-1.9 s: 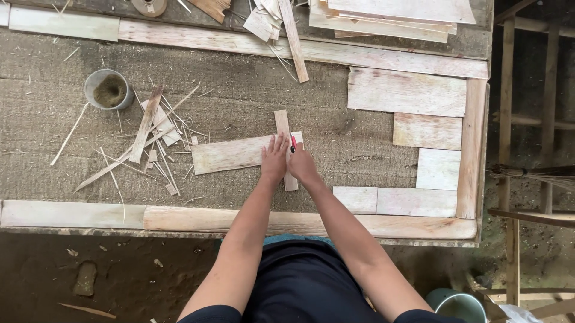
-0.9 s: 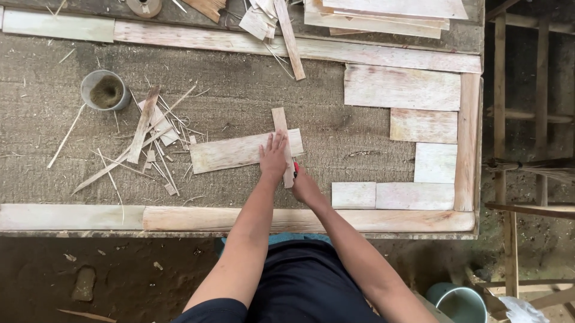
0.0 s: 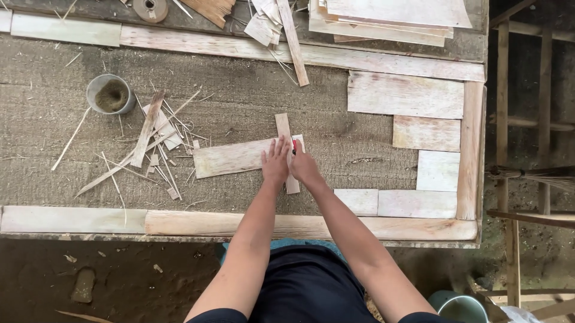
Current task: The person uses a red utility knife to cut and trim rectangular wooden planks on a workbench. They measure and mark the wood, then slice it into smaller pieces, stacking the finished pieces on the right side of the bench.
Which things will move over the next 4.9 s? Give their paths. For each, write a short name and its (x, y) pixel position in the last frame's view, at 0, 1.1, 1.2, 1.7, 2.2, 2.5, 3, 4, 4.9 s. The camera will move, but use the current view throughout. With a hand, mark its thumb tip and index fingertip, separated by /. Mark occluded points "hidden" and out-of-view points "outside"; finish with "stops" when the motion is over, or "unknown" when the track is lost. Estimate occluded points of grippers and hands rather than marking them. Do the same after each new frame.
red utility knife: (295, 146) (299, 166) (299, 160) (294, 148) (296, 169) (299, 178) (294, 150) (300, 178) (292, 149)
right hand: (291, 156)/(295, 142) (297, 172)/(301, 156) (297, 165)/(300, 149) (290, 154)/(292, 138) (293, 173)/(295, 158) (298, 183)/(300, 169) (292, 156)/(293, 139) (298, 184)/(300, 168) (287, 156)/(289, 140)

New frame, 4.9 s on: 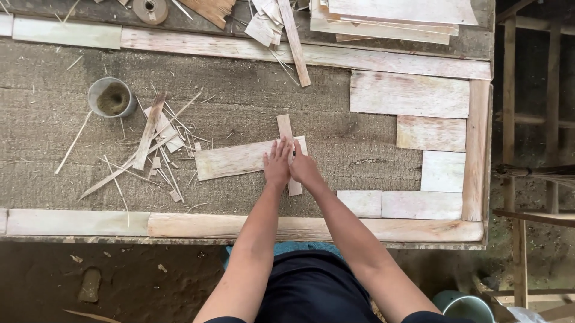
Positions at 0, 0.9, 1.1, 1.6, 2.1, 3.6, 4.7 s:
red utility knife: (294, 152) (303, 158) (299, 150) (295, 150) (299, 175) (295, 150) (304, 170)
left hand: (293, 162)/(291, 144) (293, 174)/(291, 144) (293, 173)/(291, 144) (290, 163)/(291, 144) (292, 172)/(290, 143) (290, 162)/(291, 144) (278, 170)/(275, 143)
right hand: (289, 159)/(291, 142) (302, 163)/(303, 148) (296, 156)/(298, 140) (289, 158)/(292, 141) (297, 181)/(299, 164) (290, 158)/(292, 140) (289, 187)/(305, 173)

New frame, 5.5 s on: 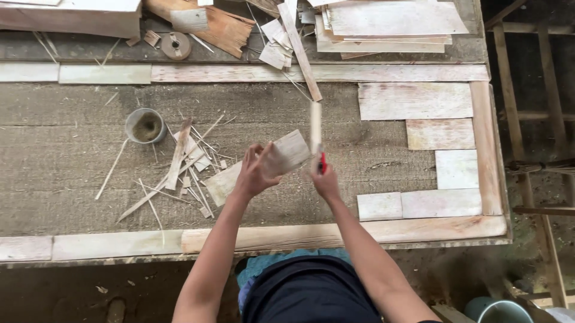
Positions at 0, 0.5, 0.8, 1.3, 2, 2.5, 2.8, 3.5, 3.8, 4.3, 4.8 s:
red utility knife: (322, 163) (323, 147) (318, 148) (310, 150) (306, 152) (313, 148) (314, 149) (308, 151) (299, 150) (294, 148) (290, 150)
wide pale wooden plank: (258, 168) (234, 167) (237, 171) (225, 175) (223, 176) (227, 177) (228, 178) (232, 183) (235, 183) (237, 183) (252, 178)
narrow wooden straightedge strip: (315, 137) (135, 187) stops
left hand: (280, 180)/(272, 144) (263, 186)/(264, 144) (267, 190)/(271, 146) (272, 191)/(273, 146) (270, 189)/(273, 144) (274, 193)/(280, 150) (276, 196)/(280, 152) (279, 200)/(278, 152) (289, 204)/(282, 154) (287, 200)/(276, 152) (291, 192)/(273, 148)
right hand: (312, 167)/(318, 171) (315, 145)/(309, 152) (301, 152)/(308, 164) (295, 148)/(296, 160) (290, 151)/(291, 159) (292, 147)/(295, 162) (294, 149)/(297, 159) (289, 151)/(292, 162) (289, 153)/(282, 165) (284, 154)/(277, 162) (275, 154)/(273, 165)

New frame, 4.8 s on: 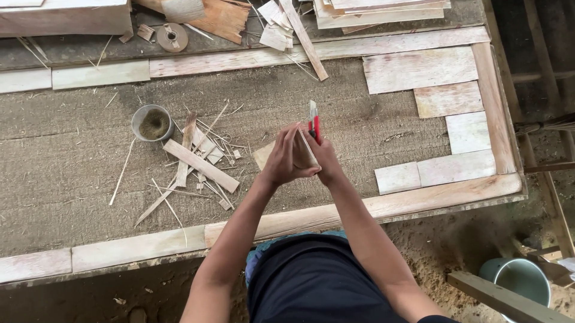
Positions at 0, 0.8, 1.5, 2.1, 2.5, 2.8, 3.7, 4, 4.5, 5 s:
red utility knife: (314, 127) (348, 123) (356, 141) (347, 148) (321, 140) (306, 135) (301, 134) (302, 134) (303, 137) (306, 142)
wide pale wooden plank: (287, 154) (296, 169) (292, 159) (281, 165) (267, 156) stops
narrow wooden straightedge strip: (200, 165) (200, 165) (199, 163) (197, 154) stops
left hand: (320, 169)/(298, 125) (299, 137)/(315, 136) (222, 162)/(212, 159) (289, 180)/(284, 153) (282, 168)/(274, 141) (294, 159)/(293, 138) stops
right hand: (300, 132)/(298, 144) (322, 132)/(324, 118) (346, 138)/(346, 144) (336, 151)/(337, 152) (314, 145)/(318, 148) (301, 144)/(308, 144) (295, 143)/(304, 145) (297, 144)/(304, 146) (299, 148)/(307, 149) (301, 154)/(309, 155)

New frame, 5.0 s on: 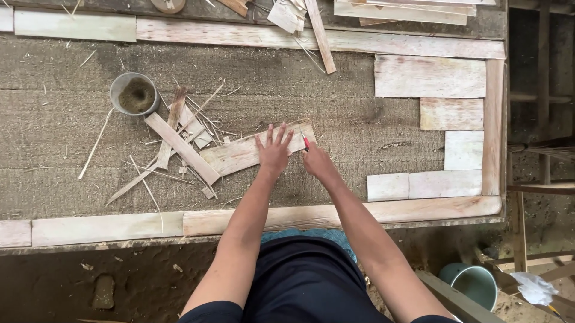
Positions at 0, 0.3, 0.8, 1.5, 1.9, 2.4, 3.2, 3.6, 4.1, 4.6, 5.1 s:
red utility knife: (306, 143) (308, 148) (311, 156) (328, 165) (321, 146) (300, 118) (350, 170) (355, 183) (387, 193) (430, 189) (423, 184)
wide pale wooden plank: (257, 150) (256, 149) (256, 150) (255, 155) (256, 164) (256, 169) (293, 167) (295, 177) (285, 168) stops
small wooden offcut: hidden hidden (318, 146) (318, 146) (319, 151) (282, 116) (227, 102) stops
left hand: (287, 153)/(292, 132) (288, 153)/(292, 132) (288, 153)/(293, 132) (291, 169)/(294, 137) (289, 184)/(297, 152) (286, 192)/(293, 164) (318, 168)/(323, 154) (287, 196)/(298, 169) (313, 186)/(312, 174) (364, 196)/(362, 187) (366, 199)/(364, 185)
right hand: (299, 155)/(306, 156) (302, 159)/(308, 159) (305, 167)/(311, 167) (316, 173)/(323, 178) (308, 160)/(321, 156) (282, 132)/(287, 134) (336, 172)/(344, 171) (341, 188)/(345, 186) (376, 193)/(373, 196) (420, 195)/(419, 192) (416, 189)/(413, 187)

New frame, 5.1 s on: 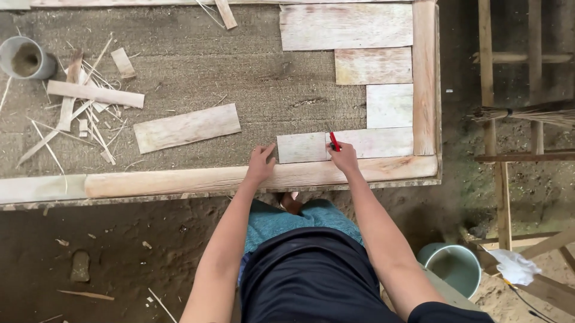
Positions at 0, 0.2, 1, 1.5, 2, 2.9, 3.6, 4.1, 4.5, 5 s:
red utility knife: (334, 142) (334, 142) (334, 141) (334, 141) (334, 141) (335, 140) (336, 141) (337, 140) (330, 139) (302, 148)
left hand: (275, 160)/(274, 146) (276, 160)/(276, 147) (286, 167)/(278, 144) (286, 166)/(277, 144) (286, 167)/(278, 145) (287, 167)/(279, 146) (287, 167)/(278, 144) (288, 167)/(276, 144) (236, 150)/(225, 129) (193, 147)/(185, 114)
right hand: (325, 147)/(326, 146) (326, 149)/(326, 147) (326, 149)/(325, 146) (325, 150)/(325, 147) (327, 150)/(326, 147) (328, 150)/(325, 147) (327, 150)/(326, 147) (327, 149)/(325, 146) (319, 146)/(319, 143) (291, 156)/(292, 152)

